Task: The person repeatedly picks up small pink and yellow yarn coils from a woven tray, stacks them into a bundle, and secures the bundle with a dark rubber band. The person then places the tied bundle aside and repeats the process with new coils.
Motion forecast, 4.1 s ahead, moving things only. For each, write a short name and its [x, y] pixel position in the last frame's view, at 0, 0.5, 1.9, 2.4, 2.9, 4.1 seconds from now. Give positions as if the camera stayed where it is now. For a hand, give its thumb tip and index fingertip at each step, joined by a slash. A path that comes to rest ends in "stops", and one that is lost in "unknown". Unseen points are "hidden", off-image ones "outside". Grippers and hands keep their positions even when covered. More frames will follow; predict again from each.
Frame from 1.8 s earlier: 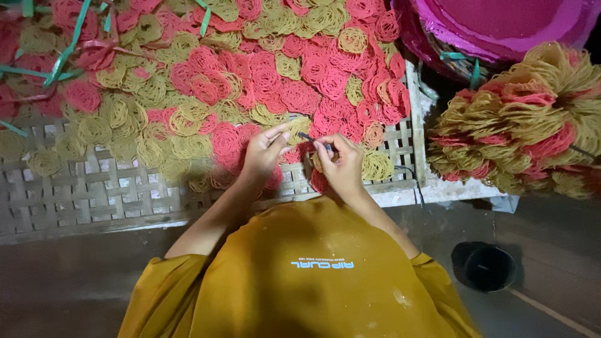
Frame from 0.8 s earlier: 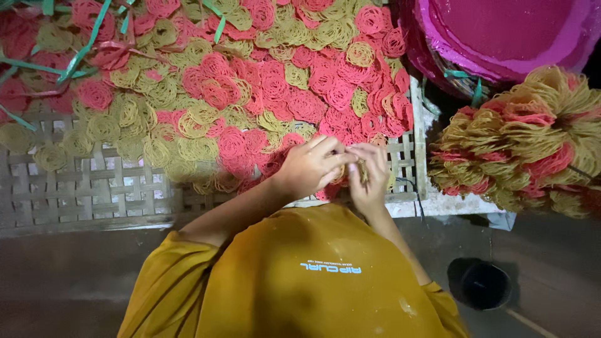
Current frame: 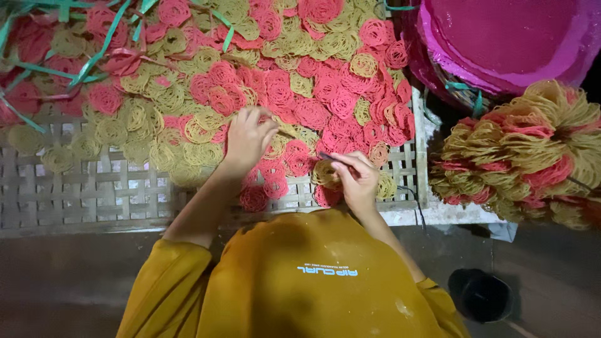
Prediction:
dark threading cord: [325, 157] [313, 145] [338, 168] [331, 159] [311, 143] [330, 148]
yellow coil: [284, 132] [303, 131] [332, 176] [324, 173] [319, 170] hidden
yellow coil: hidden hidden hidden [295, 136] [304, 134] [326, 170]
left hand: [273, 131]/[274, 125] [291, 134]/[290, 130] [333, 171]/[338, 164] [278, 122]/[279, 117] [292, 137]/[293, 136] [321, 148]/[333, 141]
right hand: [336, 164]/[334, 155] [321, 149]/[325, 148] [342, 170]/[339, 160] [332, 160]/[328, 155] [317, 145]/[318, 145] [331, 155]/[330, 147]

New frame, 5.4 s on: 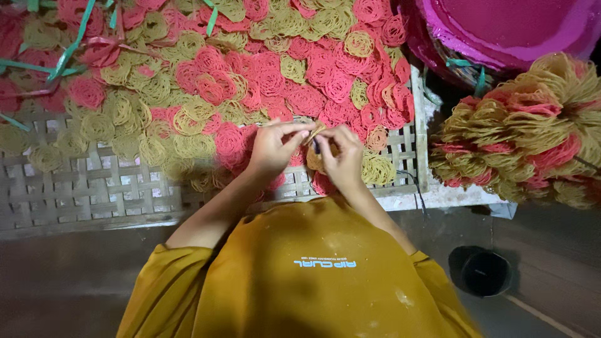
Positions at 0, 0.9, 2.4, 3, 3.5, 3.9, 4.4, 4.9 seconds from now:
dark threading cord: [316, 144] [317, 138] [329, 136] [310, 138] [305, 137] [303, 133] stops
yellow coil: [315, 134] [319, 157] hidden hidden hidden hidden hidden hidden
pink coil: hidden [288, 139] [318, 153] [314, 157] [310, 156] hidden hidden hidden
pink coil: hidden hidden hidden [290, 129] [275, 117] [294, 129] [298, 130] [301, 132]
left hand: [305, 132]/[313, 126] [289, 140]/[287, 129] [309, 133]/[318, 116] [285, 128]/[288, 122] [266, 118]/[264, 113] [285, 128]/[280, 123] [290, 132]/[285, 128] [293, 135]/[289, 132]
right hand: [322, 136]/[324, 133] [325, 142]/[324, 140] [328, 142]/[325, 142] [318, 141]/[319, 140] [309, 140]/[312, 139] [306, 136]/[311, 135] [302, 139]/[303, 136] [304, 136]/[306, 134]

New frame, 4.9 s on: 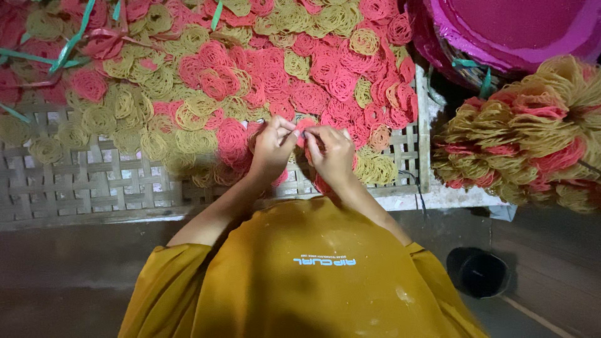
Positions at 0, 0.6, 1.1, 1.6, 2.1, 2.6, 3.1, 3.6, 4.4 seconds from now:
dark threading cord: [303, 134] [305, 132] [311, 135] [323, 139] [314, 143] [319, 145] [308, 139] [303, 160] [303, 161]
pink coil: [304, 130] [306, 130] [309, 132] [311, 144] [318, 145] [319, 157] [315, 169] [304, 183] hidden
left hand: [296, 133]/[292, 130] [295, 132]/[292, 130] [296, 136]/[299, 125] [306, 141]/[309, 136] [304, 139]/[303, 134] [310, 140]/[312, 132] [304, 154]/[311, 148] [305, 157]/[313, 152] [307, 157]/[310, 157]
right hand: [307, 134]/[309, 132] [311, 134]/[311, 130] [310, 135]/[311, 128] [316, 139]/[314, 126] [329, 147]/[328, 143] [322, 147]/[317, 140] [309, 149]/[307, 141] [304, 164]/[304, 157] [310, 168]/[308, 164]

